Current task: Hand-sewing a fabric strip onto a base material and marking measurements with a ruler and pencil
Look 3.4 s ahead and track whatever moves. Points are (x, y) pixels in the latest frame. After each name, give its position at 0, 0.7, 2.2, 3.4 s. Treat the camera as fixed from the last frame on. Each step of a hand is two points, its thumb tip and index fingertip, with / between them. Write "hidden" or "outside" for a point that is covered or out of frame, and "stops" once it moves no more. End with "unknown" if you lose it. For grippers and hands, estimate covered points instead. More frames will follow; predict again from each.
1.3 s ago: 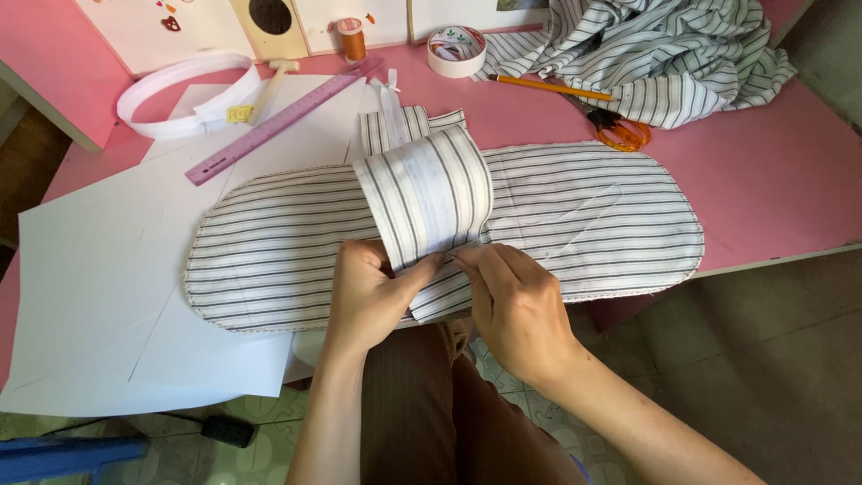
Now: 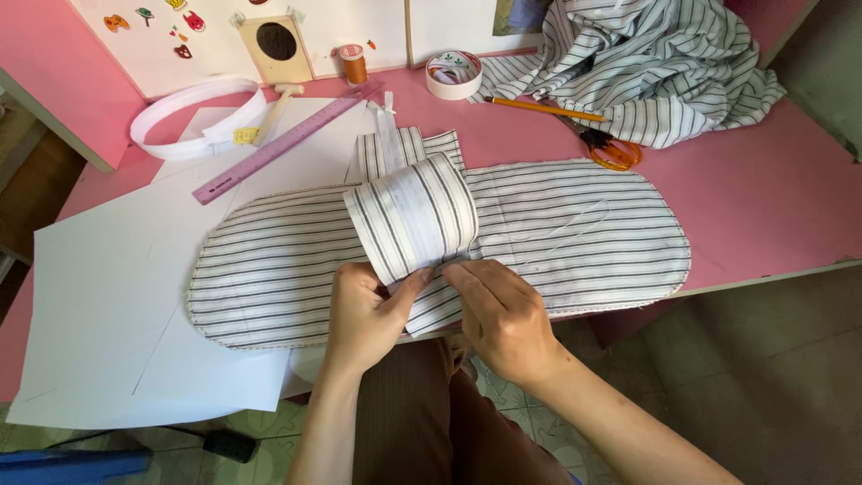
sewing needle with white thread: (442, 269) (439, 280) (458, 285) (447, 270)
left hand: (427, 273)/(415, 305) (429, 266)/(395, 305) (430, 274)/(404, 312) (431, 269)/(402, 306)
right hand: (457, 275)/(448, 277) (462, 287)/(452, 295) (459, 291)/(447, 319) (450, 272)/(439, 298)

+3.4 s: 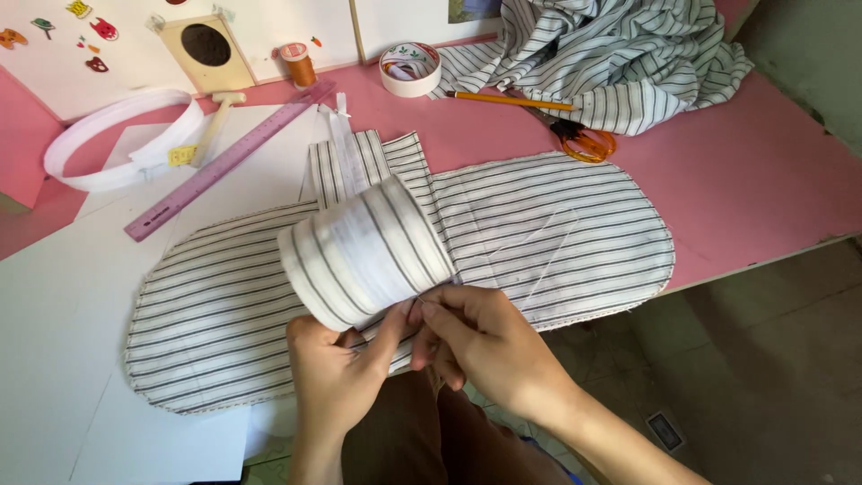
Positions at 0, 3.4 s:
striped fabric strip with white zipper: (368, 252) (319, 295)
sewing needle with white thread: (420, 303) (441, 266)
left hand: (403, 305)/(372, 354) (400, 331)/(352, 307)
right hand: (424, 305)/(415, 336) (454, 270)/(454, 266)

